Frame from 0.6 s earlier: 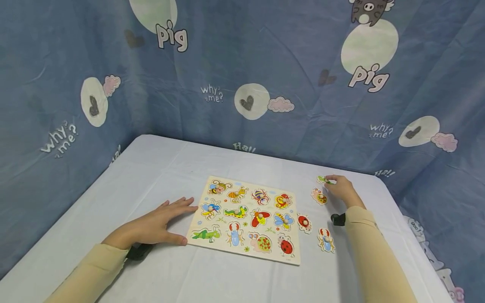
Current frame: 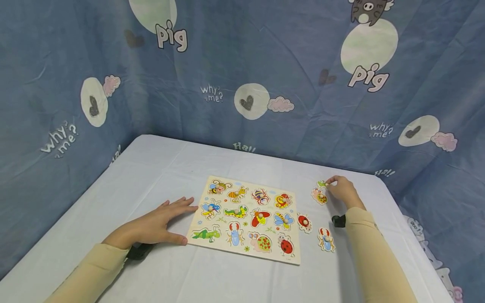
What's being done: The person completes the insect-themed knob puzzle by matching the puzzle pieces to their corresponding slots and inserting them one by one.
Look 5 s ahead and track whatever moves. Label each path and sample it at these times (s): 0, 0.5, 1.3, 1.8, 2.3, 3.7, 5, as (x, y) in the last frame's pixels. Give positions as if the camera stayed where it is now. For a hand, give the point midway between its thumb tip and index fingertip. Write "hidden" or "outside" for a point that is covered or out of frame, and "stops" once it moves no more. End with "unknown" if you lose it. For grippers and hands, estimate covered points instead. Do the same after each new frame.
green mantis puzzle piece: (324, 184) (324, 185) (335, 193) (335, 195) (334, 195) (320, 196) (279, 203)
right hand: (320, 186) (321, 188) (330, 195) (329, 195) (328, 194) (317, 195) (276, 202)

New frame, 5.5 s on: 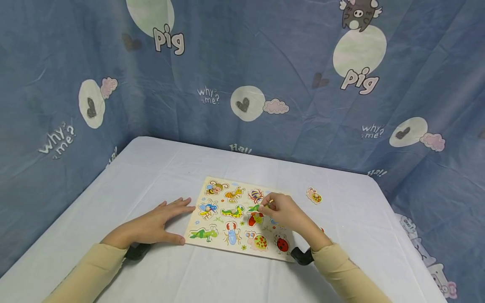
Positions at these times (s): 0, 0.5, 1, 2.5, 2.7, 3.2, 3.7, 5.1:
green mantis puzzle piece: (256, 209) (240, 213) (228, 217) (200, 233) (199, 233) (200, 233) (204, 233) (204, 233)
right hand: (253, 208) (238, 212) (226, 217) (199, 231) (198, 233) (198, 234) (206, 231) (284, 222)

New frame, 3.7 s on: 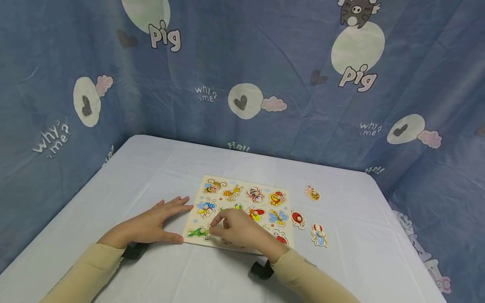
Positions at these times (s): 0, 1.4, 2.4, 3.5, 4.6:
right hand: (204, 230) (282, 220) (309, 226) (309, 235) (307, 232)

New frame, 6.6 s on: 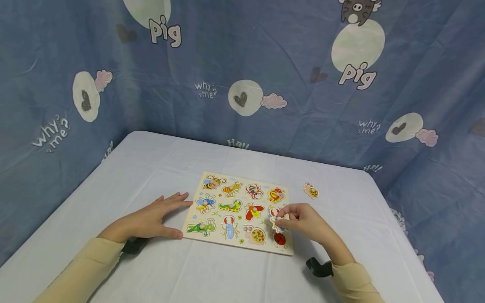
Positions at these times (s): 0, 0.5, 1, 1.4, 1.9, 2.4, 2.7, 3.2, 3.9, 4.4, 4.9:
blue stag beetle puzzle piece: (276, 220) (267, 219) (257, 219) (249, 220) (240, 225) (231, 228) stops
right hand: (270, 221) (260, 220) (250, 221) (242, 221) (233, 224) (224, 227) (222, 228) (221, 228) (221, 229) (222, 227) (247, 209)

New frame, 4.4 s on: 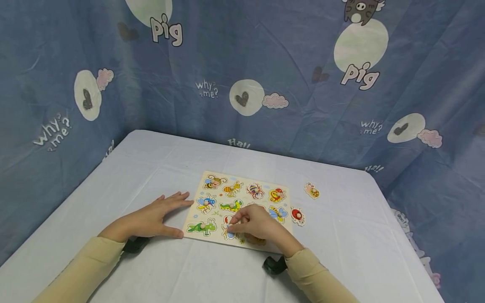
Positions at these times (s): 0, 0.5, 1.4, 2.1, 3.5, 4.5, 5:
snail puzzle piece: (312, 190) (312, 190) (312, 190) (312, 191) (312, 191) (302, 197) (290, 203)
right hand: (223, 227) (248, 209) (301, 188) (307, 190) (308, 192) (295, 198) (284, 203)

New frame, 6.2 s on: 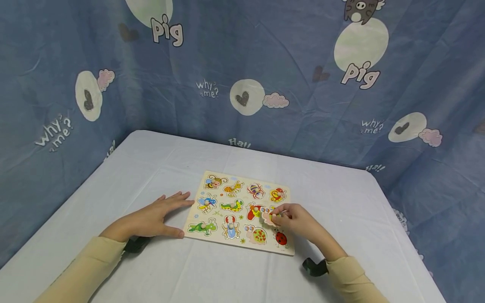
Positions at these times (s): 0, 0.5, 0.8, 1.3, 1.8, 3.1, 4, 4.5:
snail puzzle piece: (269, 217) (260, 224) (256, 229) (255, 233) stops
right hand: (264, 217) (256, 224) (252, 229) (249, 233) (248, 234) (258, 227) (289, 213) (289, 215)

